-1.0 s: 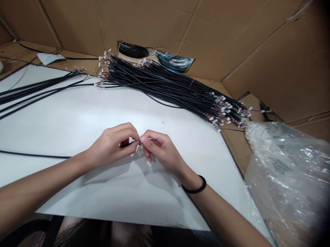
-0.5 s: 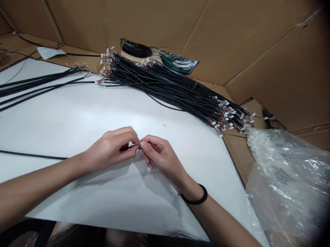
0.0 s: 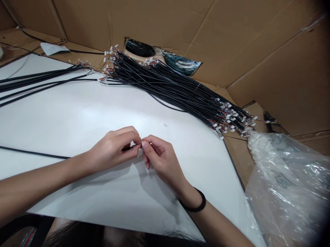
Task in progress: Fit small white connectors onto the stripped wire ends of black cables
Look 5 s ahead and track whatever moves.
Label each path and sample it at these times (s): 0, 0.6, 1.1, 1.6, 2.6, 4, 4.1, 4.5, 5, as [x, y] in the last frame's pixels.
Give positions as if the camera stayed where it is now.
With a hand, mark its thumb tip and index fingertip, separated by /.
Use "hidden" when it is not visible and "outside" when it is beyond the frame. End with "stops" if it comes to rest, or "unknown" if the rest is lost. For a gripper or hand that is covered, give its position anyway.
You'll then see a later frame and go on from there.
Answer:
black cable with stripped wire ends: [56, 156] [53, 159] [59, 158] [54, 160] [50, 159] [44, 158] stops
left hand: [138, 146]/[140, 148] [138, 143]/[140, 146] [139, 148]/[140, 151] [140, 148]/[141, 151] [139, 146]/[143, 145] [135, 139]/[144, 143] [136, 140]/[144, 144] [136, 142]/[145, 145] [139, 145]/[140, 150]
right hand: [141, 141]/[140, 150] [148, 137]/[142, 148] [144, 143]/[143, 153] [146, 142]/[145, 154] [147, 143]/[146, 152] [149, 148]/[144, 148] [149, 148]/[145, 148] [144, 145]/[142, 150] [145, 147]/[143, 152]

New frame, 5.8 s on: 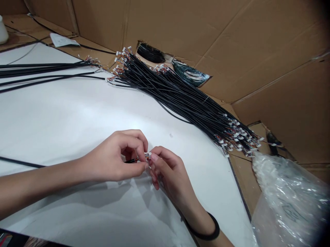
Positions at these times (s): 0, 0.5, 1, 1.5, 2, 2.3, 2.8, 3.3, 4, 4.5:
black cable with stripped wire ends: [35, 165] [37, 166] [38, 166] [40, 166] [45, 164] [45, 164] [47, 164] [35, 167] [25, 169] [28, 169]
left hand: [143, 164]/[143, 169] [145, 161]/[136, 168] [144, 160]/[137, 168] [145, 159]/[143, 166] [144, 156]/[146, 163] [143, 156]/[145, 162] [143, 157]/[145, 163] [147, 154]/[149, 161] [139, 154]/[149, 159] [144, 159]/[146, 163]
right hand: [151, 153]/[149, 162] [153, 157]/[152, 164] [153, 157]/[153, 165] [153, 157]/[152, 164] [150, 157]/[150, 164] [149, 157]/[149, 165] [148, 158]/[148, 166] [153, 154]/[150, 160] [151, 165]/[148, 163] [150, 162]/[148, 165]

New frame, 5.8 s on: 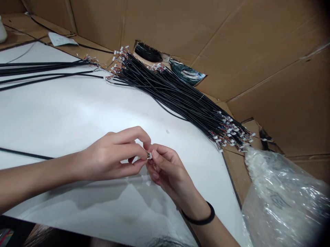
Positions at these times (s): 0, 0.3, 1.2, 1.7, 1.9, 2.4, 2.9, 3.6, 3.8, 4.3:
black cable with stripped wire ends: [42, 157] [41, 157] [35, 157] [37, 157] [37, 157] [39, 157] [31, 158] [59, 131] [80, 115] [157, 78]
small white connector: [150, 156] [149, 156] [147, 153] [146, 154] [146, 154] [144, 154] [144, 151] [186, 129] [194, 131] hidden
left hand: [143, 158]/[142, 162] [142, 157]/[143, 160] [140, 151]/[140, 155] [139, 153]/[141, 156] [138, 154]/[140, 157] [139, 152]/[138, 156] [137, 152]/[142, 151] [132, 136]/[130, 141] [135, 129]/[133, 133] [188, 86]/[180, 92]
right hand: [151, 150]/[147, 158] [151, 150]/[147, 159] [148, 151]/[147, 159] [147, 151]/[146, 161] [147, 151]/[146, 161] [144, 153]/[144, 161] [145, 149]/[143, 156] [187, 125]/[184, 130] [199, 126]/[193, 127] [214, 127]/[204, 125]

